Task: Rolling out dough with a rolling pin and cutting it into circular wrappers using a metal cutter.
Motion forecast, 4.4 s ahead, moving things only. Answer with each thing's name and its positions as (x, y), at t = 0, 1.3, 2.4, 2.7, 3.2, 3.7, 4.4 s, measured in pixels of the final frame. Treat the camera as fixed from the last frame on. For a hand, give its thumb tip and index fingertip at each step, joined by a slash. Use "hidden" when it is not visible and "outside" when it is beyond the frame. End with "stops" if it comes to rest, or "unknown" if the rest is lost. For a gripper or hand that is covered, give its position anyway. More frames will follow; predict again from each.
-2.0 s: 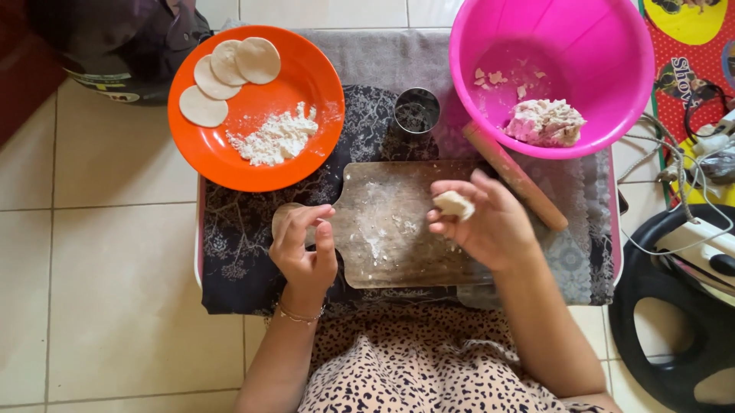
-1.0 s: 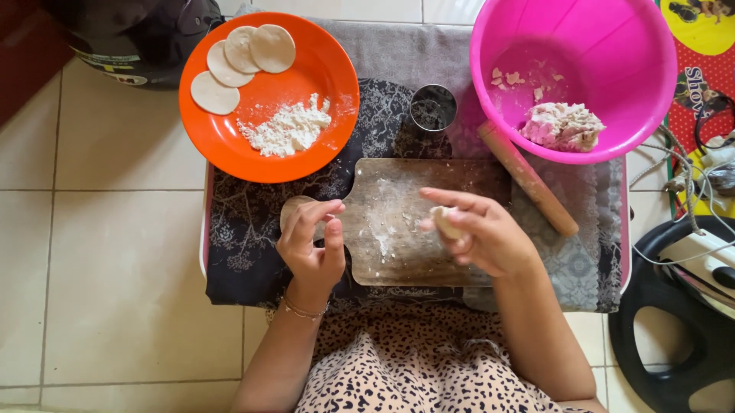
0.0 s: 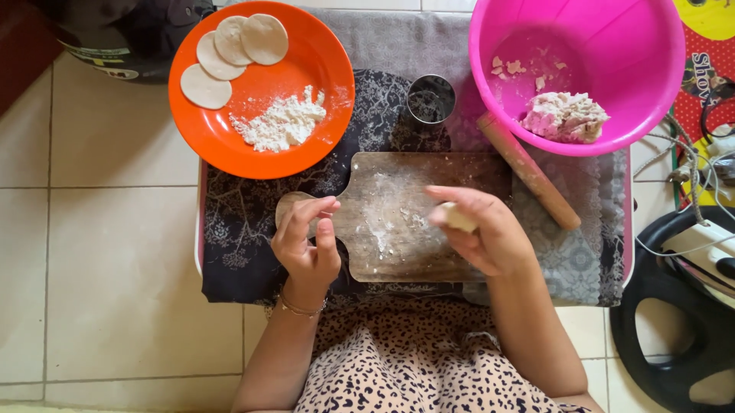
small dough ball: (457, 218) (483, 228) (447, 204) (476, 206) (486, 194) (497, 195) (480, 187)
right hand: (468, 193)/(434, 191) (512, 170)/(494, 233) (472, 192)/(436, 189) (493, 182)/(466, 198) (479, 170)/(472, 182) (526, 143)/(499, 207) (477, 178)/(461, 169)

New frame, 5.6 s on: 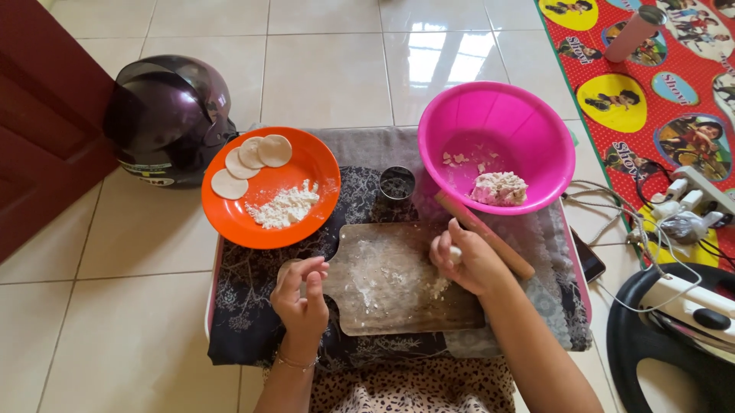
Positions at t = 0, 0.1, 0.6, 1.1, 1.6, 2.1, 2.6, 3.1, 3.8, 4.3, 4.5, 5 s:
small dough ball: (455, 254) (459, 255) (449, 253) (456, 255) (451, 247) (466, 251) (450, 249) (460, 250) (446, 254) (437, 251) (440, 252) (464, 254)
left hand: (317, 273)/(323, 260) (317, 272)/(323, 260) (316, 271)/(322, 260) (315, 271)/(321, 260) (306, 267)/(321, 257) (310, 266)/(322, 255) (302, 270)/(311, 258) (302, 269)/(311, 257) (308, 269)/(321, 258) (306, 267)/(320, 255) stops
right hand: (455, 221)/(449, 256) (471, 213)/(466, 262) (437, 244)/(429, 245) (457, 217)/(456, 263) (460, 217)/(432, 241) (484, 206)/(474, 255) (449, 218)/(436, 254) (467, 207)/(471, 250) (444, 229)/(429, 250) (454, 228)/(426, 241) (446, 232)/(428, 239) (471, 208)/(442, 190)

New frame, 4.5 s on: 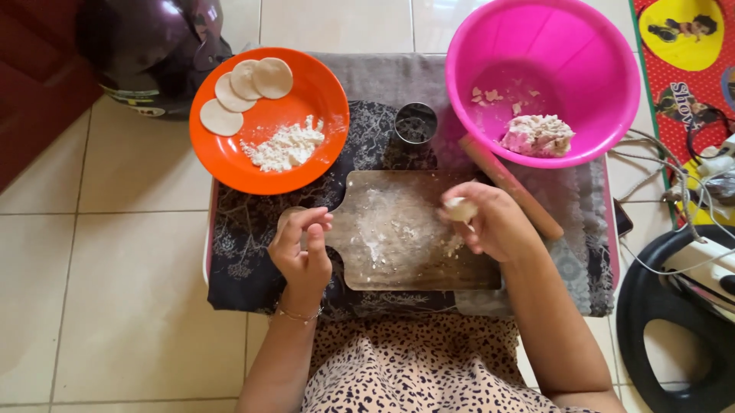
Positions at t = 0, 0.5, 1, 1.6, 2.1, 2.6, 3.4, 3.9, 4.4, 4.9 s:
small dough ball: (461, 209) (488, 213) (423, 217) (371, 230) (369, 221) (365, 206) (361, 210) (368, 206) (368, 157) (356, 167)
wooden rolling pin: (511, 187) (511, 187) (511, 187) (511, 187) (511, 187) (511, 187) (511, 187) (507, 192) (453, 160) (428, 131)
round metal cutter: (416, 124) (416, 124) (416, 124) (416, 124) (416, 124) (416, 124) (416, 124) (416, 124) (388, 121) (378, 133)
left hand: (314, 221)/(328, 208) (312, 219)/(326, 206) (429, 218)/(432, 183) (348, 181)/(368, 229) (353, 177)/(384, 209) (350, 160)/(379, 201) (346, 166)/(363, 212) (385, 185)/(393, 186) (396, 149)/(390, 148) (398, 159)/(380, 151)
right hand: (469, 187)/(448, 194) (503, 161)/(470, 139) (482, 192)/(430, 187) (546, 188)/(517, 183) (508, 194)/(490, 194) (485, 176)/(466, 179) (474, 189)/(470, 184) (514, 215)/(529, 200) (456, 183)/(466, 168) (440, 155)/(439, 147)

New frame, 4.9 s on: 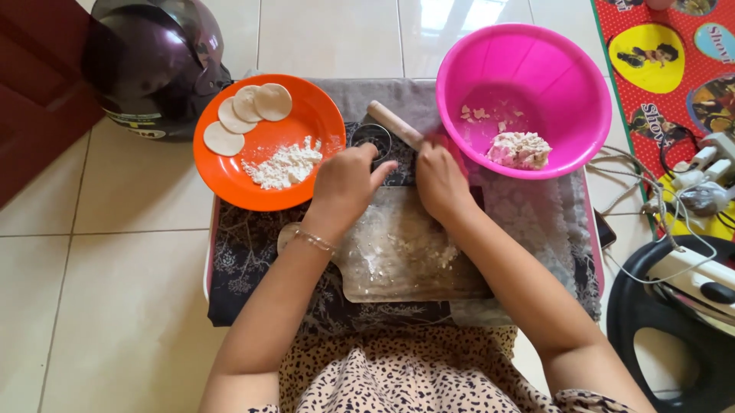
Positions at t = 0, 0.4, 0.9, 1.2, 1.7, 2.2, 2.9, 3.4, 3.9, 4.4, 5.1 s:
small dough ball: (350, 174) (374, 211) (378, 217) (366, 217) (385, 208) (357, 229) (356, 226) (356, 225) (356, 225) (359, 225) (374, 221)
left hand: (390, 167)/(373, 159) (372, 167)/(386, 211) (362, 186)/(396, 200) (369, 186)/(374, 192) (387, 201)/(392, 186) (342, 187)/(355, 233) (343, 184)/(359, 225) (344, 185)/(360, 224) (344, 184)/(362, 223) (348, 182)/(366, 225) (361, 183)/(397, 192)
right hand: (430, 164)/(429, 156) (453, 201)/(452, 187) (486, 199)/(471, 181) (478, 195)/(466, 182) (473, 190)/(466, 182) (448, 240)/(451, 240) (412, 236)/(412, 235) (420, 261)/(409, 245) (420, 270)/(409, 249) (412, 265)/(399, 240) (403, 242)/(383, 217)

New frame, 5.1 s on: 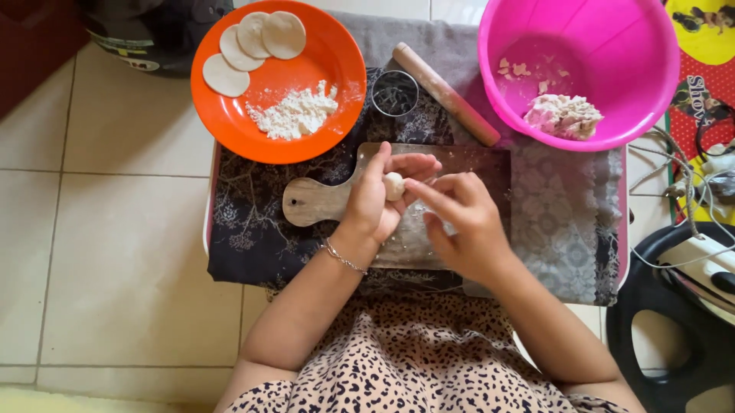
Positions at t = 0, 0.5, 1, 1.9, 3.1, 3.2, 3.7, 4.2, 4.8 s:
small dough ball: (393, 186) (411, 183) (398, 185) (470, 202) (467, 188) (465, 189) (473, 188) (471, 175) (497, 187)
left hand: (382, 142)/(420, 156) (402, 137)/(433, 175) (389, 134)/(431, 146) (376, 152)/(395, 141) (381, 149)/(404, 153) stops
right hand: (426, 212)/(407, 183) (422, 221)/(411, 195) (484, 202)/(476, 171) (492, 149)/(478, 206) (445, 188)/(459, 179) (443, 191)/(452, 181) (486, 148)/(462, 182) (470, 162)/(458, 151) (529, 132)/(508, 192)

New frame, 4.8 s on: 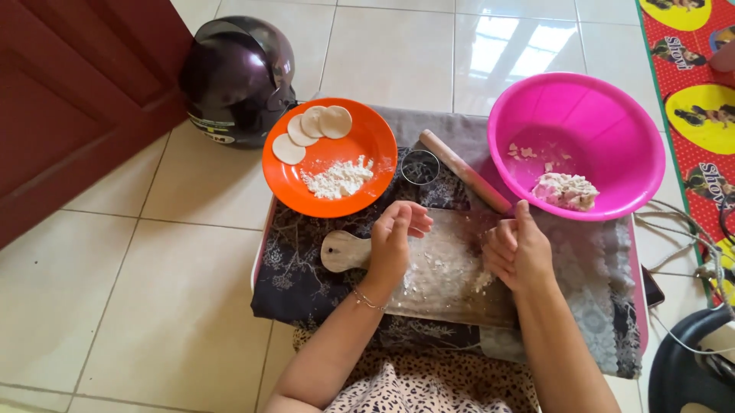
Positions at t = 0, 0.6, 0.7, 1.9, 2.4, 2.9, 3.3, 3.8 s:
small dough ball: (508, 245) (489, 229) (491, 230) (474, 236) (512, 241) (489, 232) (506, 242) (517, 246)
right hand: (533, 200)/(518, 250) (485, 228)/(477, 220) (491, 222)/(478, 216) (481, 236)/(460, 216) (537, 199)/(514, 237) (491, 224)/(467, 213) (522, 199)/(488, 230) (546, 199)/(529, 245)

